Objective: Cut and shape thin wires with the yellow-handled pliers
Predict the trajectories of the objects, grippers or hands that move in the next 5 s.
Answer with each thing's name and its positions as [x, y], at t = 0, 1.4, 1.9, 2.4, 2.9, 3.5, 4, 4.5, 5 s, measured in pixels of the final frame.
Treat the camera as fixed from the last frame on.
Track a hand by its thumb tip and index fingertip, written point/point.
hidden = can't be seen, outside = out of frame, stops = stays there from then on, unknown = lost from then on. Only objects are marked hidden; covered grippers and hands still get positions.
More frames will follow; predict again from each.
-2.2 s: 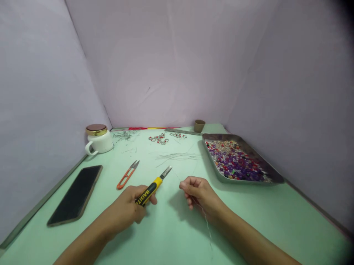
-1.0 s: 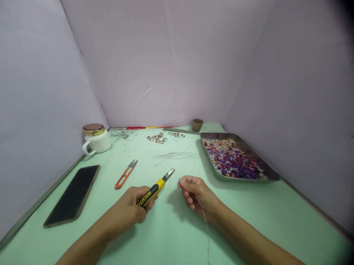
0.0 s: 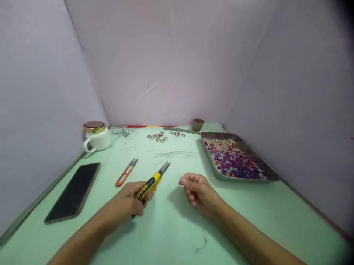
yellow-handled pliers: [153, 181] [155, 184] [161, 196] [157, 189] [152, 187] [126, 167] [157, 192] [155, 188] [150, 181]
long thin wire: [197, 205] [198, 204] [202, 204] [211, 213] [213, 213] [211, 224] [208, 214] [208, 218] [207, 215]
left hand: [139, 212]/[146, 200] [139, 215]/[147, 203] [146, 226]/[158, 213] [144, 216]/[154, 207] [141, 214]/[148, 203] [136, 189]/[140, 174] [145, 225]/[160, 203] [147, 216]/[156, 207] [151, 203]/[152, 201]
right hand: [180, 180]/[183, 185] [182, 179]/[183, 184] [180, 180]/[180, 185] [181, 180]/[180, 185] [182, 182]/[182, 186] [179, 186]/[179, 190] [181, 180]/[180, 184] [177, 182]/[178, 187] [176, 184]/[178, 190]

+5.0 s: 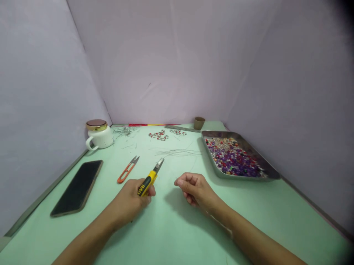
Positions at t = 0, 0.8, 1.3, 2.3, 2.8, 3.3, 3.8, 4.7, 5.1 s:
yellow-handled pliers: [150, 178] [140, 170] [140, 171] [161, 190] [162, 191] [145, 176] [150, 184] [151, 182] [140, 173]
long thin wire: [206, 211] [192, 199] [193, 203] [204, 193] [204, 196] [208, 203] [194, 198] [192, 195] [181, 185]
left hand: [151, 199]/[153, 197] [139, 189]/[142, 185] [143, 189]/[144, 185] [158, 213]/[170, 199] [156, 209]/[163, 208] [142, 196]/[146, 192] [147, 207]/[155, 196] [146, 204]/[152, 200] [136, 192]/[141, 188]
right hand: [176, 181]/[178, 187] [174, 183]/[171, 184] [175, 186]/[174, 191] [186, 176]/[189, 181] [186, 180]/[190, 186] [184, 178]/[187, 187] [179, 178]/[180, 186] [179, 179]/[179, 187] [176, 182]/[172, 191]

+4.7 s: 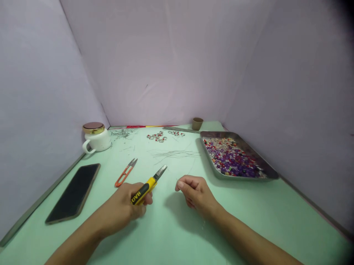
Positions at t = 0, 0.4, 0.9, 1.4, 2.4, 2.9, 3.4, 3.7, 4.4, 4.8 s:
yellow-handled pliers: [149, 185] [138, 177] [141, 180] [146, 182] [156, 189] [152, 202] [148, 214] [146, 199] [154, 190] [156, 191]
long thin wire: [191, 199] [180, 188] [174, 183] [181, 184] [181, 185] [180, 196] [185, 171] [223, 205] [201, 210] [193, 204]
left hand: [144, 209]/[150, 205] [134, 197]/[139, 191] [134, 199]/[141, 196] [141, 206]/[148, 196] [147, 213]/[155, 208] [138, 233]/[146, 227] [134, 248]/[149, 243] [140, 231]/[150, 221] [149, 214]/[157, 203] [149, 212]/[155, 208]
right hand: [177, 182]/[177, 191] [174, 186]/[171, 194] [173, 188]/[168, 189] [177, 182]/[175, 188] [177, 182]/[176, 190] [187, 181]/[177, 169] [200, 174]/[198, 172] [210, 167]/[211, 167] [182, 179]/[184, 182] [180, 182]/[180, 185]

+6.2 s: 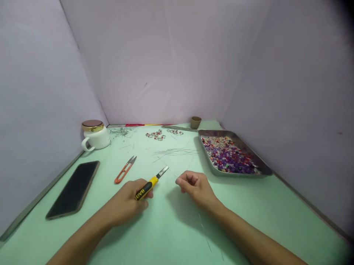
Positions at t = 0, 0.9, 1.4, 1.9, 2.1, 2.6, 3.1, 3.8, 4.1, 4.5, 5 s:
yellow-handled pliers: [152, 183] [158, 192] [158, 191] [154, 187] [152, 187] [156, 193] [152, 186] [154, 187] [154, 187] [160, 194] [158, 193]
long thin wire: [198, 213] [190, 196] [193, 201] [191, 203] [189, 204] [191, 203] [200, 205] [200, 201] [200, 202] [192, 204] [199, 202]
left hand: [148, 206]/[152, 200] [151, 214]/[154, 209] [156, 212]/[157, 209] [148, 209]/[150, 206] [145, 206]/[149, 204] [151, 212]/[154, 209] [153, 206]/[153, 203] [155, 209]/[152, 207] [159, 209]/[150, 206] [161, 214]/[161, 212] [158, 213]/[161, 209]
right hand: [177, 180]/[180, 188] [176, 182]/[181, 189] [178, 180]/[183, 188] [176, 183]/[180, 192] [173, 186]/[177, 194] [175, 180]/[177, 186] [179, 180]/[180, 186] [182, 190]/[183, 187] [182, 187]/[182, 187] [176, 180]/[180, 183] [178, 179]/[181, 183]

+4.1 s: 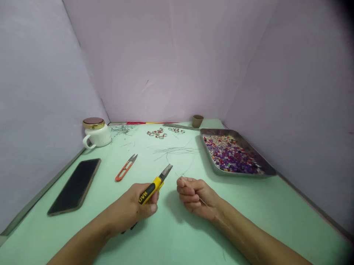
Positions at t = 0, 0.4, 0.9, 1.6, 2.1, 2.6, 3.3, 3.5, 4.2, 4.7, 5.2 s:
yellow-handled pliers: [155, 185] [161, 193] [159, 191] [161, 193] [155, 186] [155, 187] [156, 187] [156, 187] [160, 189] [149, 179] [154, 184]
long thin wire: [201, 202] [194, 203] [201, 201] [194, 200] [197, 199] [198, 201] [204, 206] [203, 206] [203, 202] [206, 209] [201, 208]
left hand: [159, 208]/[151, 205] [162, 213]/[162, 211] [158, 211]/[161, 208] [159, 210]/[158, 211] [158, 205]/[157, 206] [158, 207]/[155, 207] [159, 205]/[160, 205] [158, 207]/[156, 208] [158, 210]/[163, 204] [152, 194]/[150, 197] [156, 204]/[157, 200]
right hand: [183, 186]/[183, 186] [177, 178]/[181, 182] [180, 178]/[183, 182] [177, 178]/[178, 180] [181, 176]/[181, 180] [180, 179]/[181, 183] [182, 177]/[182, 181] [180, 178]/[181, 182] [182, 178]/[183, 182] [181, 181]/[183, 186] [180, 180]/[180, 186]

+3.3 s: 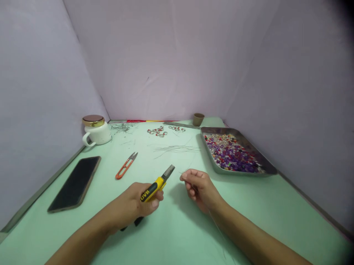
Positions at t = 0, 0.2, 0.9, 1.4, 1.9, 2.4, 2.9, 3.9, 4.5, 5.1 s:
yellow-handled pliers: [157, 185] [156, 185] [160, 187] [149, 177] [154, 183] [155, 181] [153, 181] [159, 188] [148, 176] [148, 174]
long thin wire: [205, 205] [203, 204] [204, 200] [207, 208] [202, 206] [195, 203] [193, 194] [192, 195] [187, 189] [174, 173]
left hand: [159, 203]/[160, 203] [158, 205]/[156, 206] [158, 208]/[163, 202] [152, 193]/[150, 195] [156, 202]/[157, 198] [154, 200]/[153, 200] [154, 200]/[156, 197] [157, 206]/[155, 207] [150, 194]/[146, 194] [144, 194]/[146, 191]
right hand: [182, 175]/[182, 179] [180, 176]/[181, 180] [182, 176]/[183, 181] [181, 179]/[183, 184] [180, 179]/[181, 185] [178, 179]/[178, 184] [180, 175]/[180, 180] [180, 175]/[176, 181] [177, 177]/[176, 186] [174, 178]/[176, 189]

